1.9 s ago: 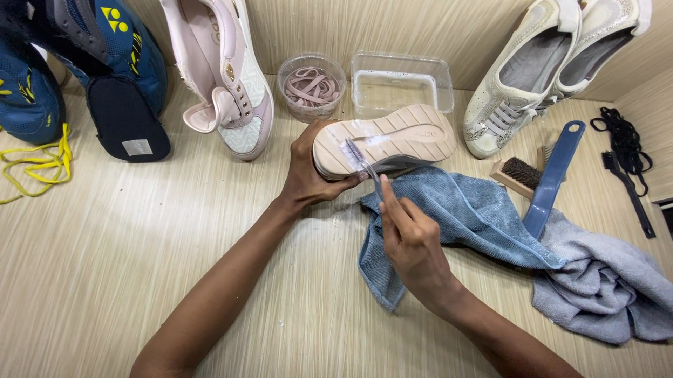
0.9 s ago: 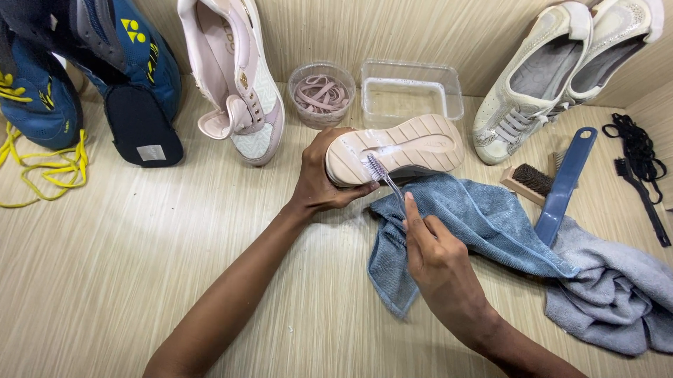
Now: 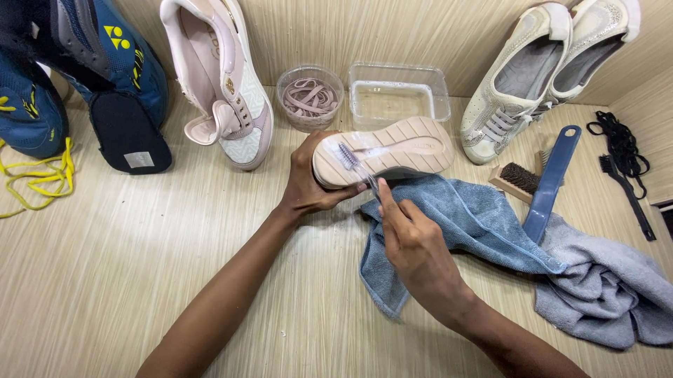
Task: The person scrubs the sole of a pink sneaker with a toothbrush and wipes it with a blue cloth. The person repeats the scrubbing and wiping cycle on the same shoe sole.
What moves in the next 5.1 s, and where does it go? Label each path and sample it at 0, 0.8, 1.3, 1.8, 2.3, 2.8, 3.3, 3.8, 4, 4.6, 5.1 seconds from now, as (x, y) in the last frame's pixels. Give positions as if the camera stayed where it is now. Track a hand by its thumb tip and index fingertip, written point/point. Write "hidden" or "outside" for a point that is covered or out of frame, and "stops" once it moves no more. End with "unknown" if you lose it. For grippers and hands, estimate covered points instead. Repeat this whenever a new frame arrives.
red and clear toothbrush: (370, 182) (364, 175) (377, 187) (469, 181) (488, 182) (491, 183) (497, 184) stops
blue microfiber cloth: (455, 220) (455, 220) (455, 220) (455, 220) (455, 220) (427, 207) (417, 204) (408, 209) (419, 206) (399, 213) (405, 205)
left hand: (364, 186)/(344, 138) (363, 184)/(342, 139) (361, 182)/(340, 135) (360, 182)/(339, 134) (357, 182)/(337, 134) (358, 193)/(346, 140) (362, 207)/(357, 150) (365, 207)/(360, 151) (362, 206)/(359, 150) (363, 204)/(362, 158) (365, 204)/(361, 152)
right hand: (382, 213)/(377, 184) (375, 212)/(371, 176) (388, 229)/(386, 188) (477, 191)/(474, 171) (449, 197)/(453, 177) (469, 184)/(454, 166) (375, 198)/(363, 175) (419, 181)/(399, 167) (435, 173)/(420, 158) (395, 181)/(392, 176) (376, 191)/(390, 168)

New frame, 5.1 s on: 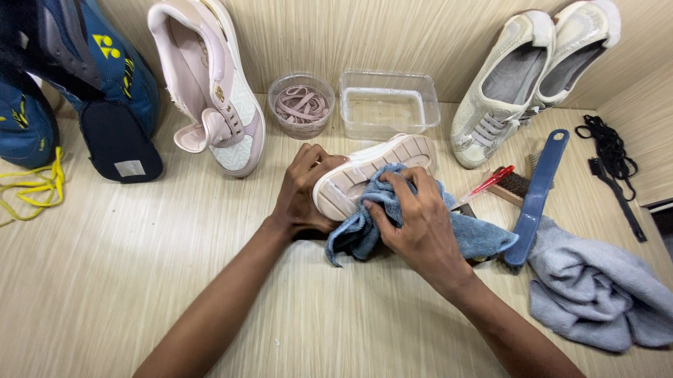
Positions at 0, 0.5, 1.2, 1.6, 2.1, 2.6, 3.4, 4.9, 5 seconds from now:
blue microfiber cloth: (394, 215) (396, 221) (423, 233) (414, 240) (402, 236) (411, 234) (428, 238) (407, 232) (407, 231)
right hand: (367, 200)/(382, 177) (369, 196)/(370, 177) (395, 197)/(394, 181) (368, 214)/(352, 195) (399, 218)/(360, 201) (421, 194)/(388, 179) (388, 205)/(379, 212) (333, 214)/(322, 182) (339, 220)/(324, 185)

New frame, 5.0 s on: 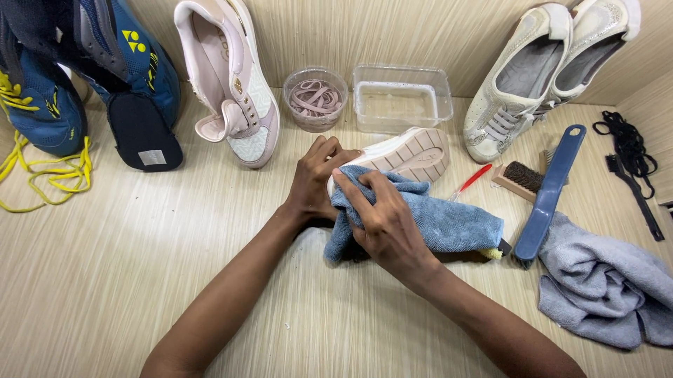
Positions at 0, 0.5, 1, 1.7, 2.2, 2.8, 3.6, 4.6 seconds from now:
pink and white sneaker: (392, 160) (387, 169) (394, 160) (389, 162) (380, 154) (379, 152) (382, 152) (381, 141)
blue microfiber cloth: (416, 217) (415, 227) (415, 220) (406, 223) (382, 213) (373, 213) (379, 211) (377, 190)
left hand: (364, 212)/(364, 157) (363, 211)/(363, 155) (368, 200)/(363, 155) (366, 204)/(365, 153) (362, 201)/(360, 149) (360, 194)/(359, 146) (362, 189)/(358, 144) (361, 173)/(354, 136)
right hand: (350, 209)/(337, 175) (394, 236)/(380, 222) (349, 192)/(339, 169) (374, 222)/(369, 193) (372, 190)/(363, 166) (362, 181)/(353, 161) (361, 187)/(347, 169) (354, 162)/(344, 146)

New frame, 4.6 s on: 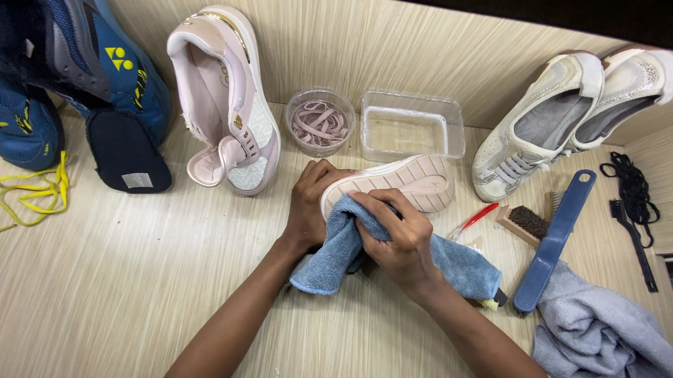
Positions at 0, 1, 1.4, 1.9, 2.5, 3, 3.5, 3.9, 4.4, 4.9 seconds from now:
pink and white sneaker: (387, 183) (390, 187) (392, 192) (399, 204) (405, 203) (399, 201) (404, 200) (397, 198) (397, 195) (405, 194)
blue microfiber cloth: (381, 244) (375, 262) (400, 269) (405, 271) (410, 267) (406, 253) (424, 264) (433, 246) (456, 267) (427, 257)
left hand: (363, 215)/(358, 174) (367, 221)/(364, 174) (357, 225)/(361, 173) (369, 245)/(376, 193) (370, 244)/(378, 195) (377, 237)/(376, 190) (377, 242)/(372, 185) (365, 232)/(367, 181) (363, 221)/(364, 174) (363, 222)/(367, 166)
right hand: (358, 208)/(349, 194) (378, 229)/(371, 223) (405, 245)/(397, 231) (376, 230)/(404, 222) (398, 220)/(438, 210) (400, 219)/(404, 215) (369, 249)/(380, 218) (430, 226)/(426, 202) (429, 264)/(416, 269) (410, 243)/(404, 209)

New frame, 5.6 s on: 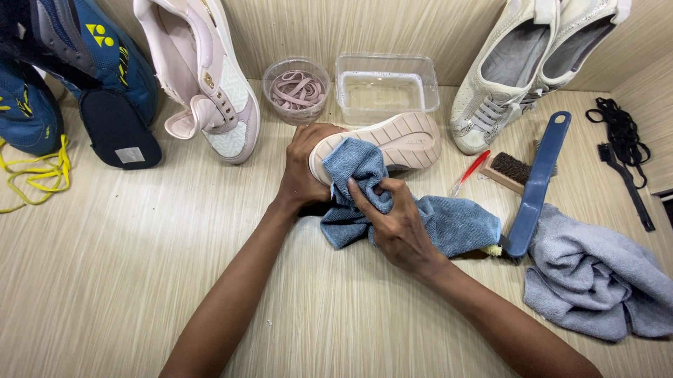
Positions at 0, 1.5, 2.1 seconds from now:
pink and white sneaker: (376, 147) (371, 169) (408, 158)
blue microfiber cloth: (394, 207) (394, 236) (394, 236)
left hand: (354, 185)/(349, 137) (371, 194)/(345, 150) (391, 179)/(367, 154)
right hand: (375, 205)/(348, 183) (372, 217)/(407, 147) (411, 200)/(470, 135)

